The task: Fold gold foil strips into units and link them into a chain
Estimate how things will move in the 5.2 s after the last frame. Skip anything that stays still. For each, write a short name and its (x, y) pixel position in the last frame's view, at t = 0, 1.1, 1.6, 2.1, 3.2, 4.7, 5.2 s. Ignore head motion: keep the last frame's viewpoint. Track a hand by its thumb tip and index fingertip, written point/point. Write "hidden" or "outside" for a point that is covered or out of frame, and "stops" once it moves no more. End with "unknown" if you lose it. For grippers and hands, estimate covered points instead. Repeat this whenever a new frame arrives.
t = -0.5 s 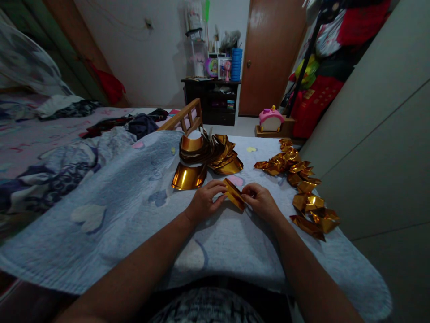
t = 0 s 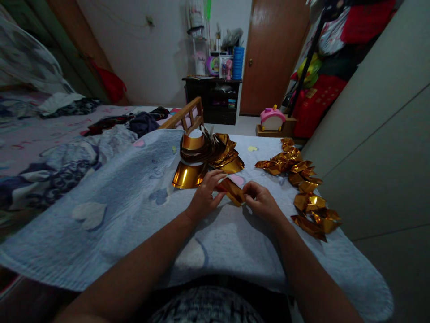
left hand: (224, 192)/(228, 177) (225, 190)/(223, 190) (225, 188)/(222, 189) (224, 184)/(224, 186) (236, 207)/(235, 197) (227, 187)/(224, 179) (225, 191)/(228, 193)
right hand: (245, 197)/(243, 196) (237, 199)/(235, 200) (237, 200)/(237, 199) (239, 198)/(239, 193) (237, 203)/(237, 192) (245, 187)/(249, 183) (246, 188)/(249, 187)

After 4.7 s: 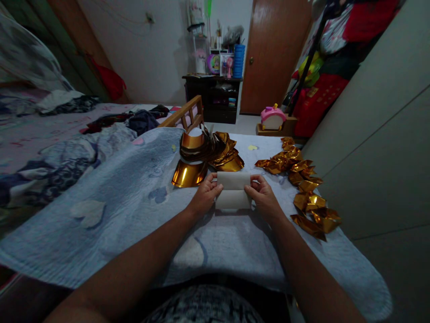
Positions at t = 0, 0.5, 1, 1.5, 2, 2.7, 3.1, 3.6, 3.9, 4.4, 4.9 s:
gold foil sheet with white backing: (233, 191) (235, 193) (233, 191) (230, 190) (230, 187) (231, 183) stops
left hand: (227, 186)/(223, 178) (225, 190)/(227, 192) (227, 190)/(230, 187) (224, 188)/(226, 184) (227, 191)/(227, 183) (225, 192)/(228, 183) (226, 192)/(230, 183) (228, 187)/(227, 188) (228, 188)/(225, 187) (228, 188)/(226, 188) (230, 190)/(224, 184)
right hand: (244, 186)/(249, 182) (246, 187)/(249, 186) (245, 188)/(244, 187) (240, 195)/(240, 186) (239, 197)/(238, 190) (241, 192)/(240, 195) (245, 186)/(246, 192) (243, 188)/(245, 191) (242, 189)/(249, 180) (240, 188)/(239, 187) (241, 188)/(240, 188)

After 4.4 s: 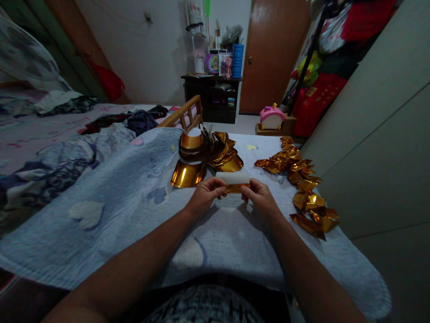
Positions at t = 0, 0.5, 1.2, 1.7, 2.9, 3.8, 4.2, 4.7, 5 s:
gold foil sheet with white backing: (232, 183) (233, 183) (231, 184) (229, 184) (230, 184) (232, 189) (232, 192) stops
left hand: (228, 188)/(225, 188) (229, 190)/(223, 184) (231, 192)/(231, 181) (230, 193)/(231, 183) (229, 191)/(228, 181) (228, 193)/(220, 174) (224, 194)/(230, 188) (224, 194)/(229, 191) (223, 194)/(226, 191)
right hand: (240, 188)/(238, 186) (240, 188)/(240, 188) (239, 191)/(240, 192) (238, 193)/(242, 197) (241, 188)/(242, 193) (242, 190)/(245, 195) (242, 192)/(242, 193) stops

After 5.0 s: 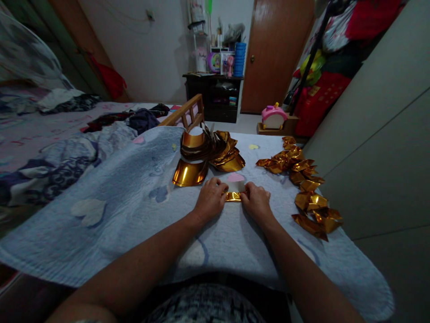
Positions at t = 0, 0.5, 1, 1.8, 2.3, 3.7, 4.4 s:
left hand: (225, 194)/(228, 190) (235, 199)/(238, 196) (239, 206)/(242, 203) (234, 206)/(235, 203) (234, 202)/(237, 200) (237, 209)/(238, 204) (233, 213)/(238, 202)
right hand: (243, 193)/(243, 191) (244, 193)/(246, 183) (243, 193)/(244, 184) (241, 193)/(237, 191) (237, 194)/(234, 194) (241, 194)/(234, 188) (237, 197)/(231, 191)

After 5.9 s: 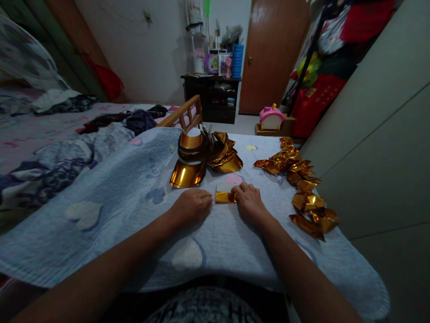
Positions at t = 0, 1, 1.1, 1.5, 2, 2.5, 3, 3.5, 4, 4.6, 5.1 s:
right hand: (236, 196)/(231, 195) (235, 201)/(233, 197) (235, 200)/(233, 197) (240, 198)/(235, 196) (239, 192)/(235, 190) (240, 191)/(239, 189) (245, 192)/(239, 189) (243, 199)/(236, 198) (243, 197)/(236, 196) (238, 198)/(233, 197) (240, 198)/(232, 189)

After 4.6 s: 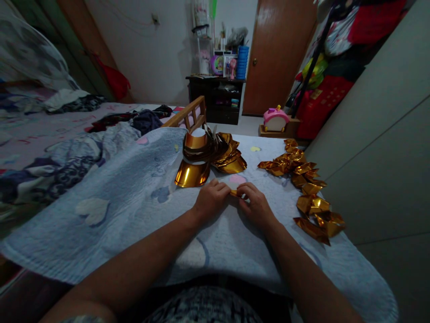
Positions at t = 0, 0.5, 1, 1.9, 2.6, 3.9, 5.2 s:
left hand: (228, 194)/(228, 195) (227, 191)/(230, 191) (226, 191)/(228, 192) (228, 199)/(230, 200) (226, 204)/(233, 203) (224, 206)/(233, 203) (231, 201)/(232, 203)

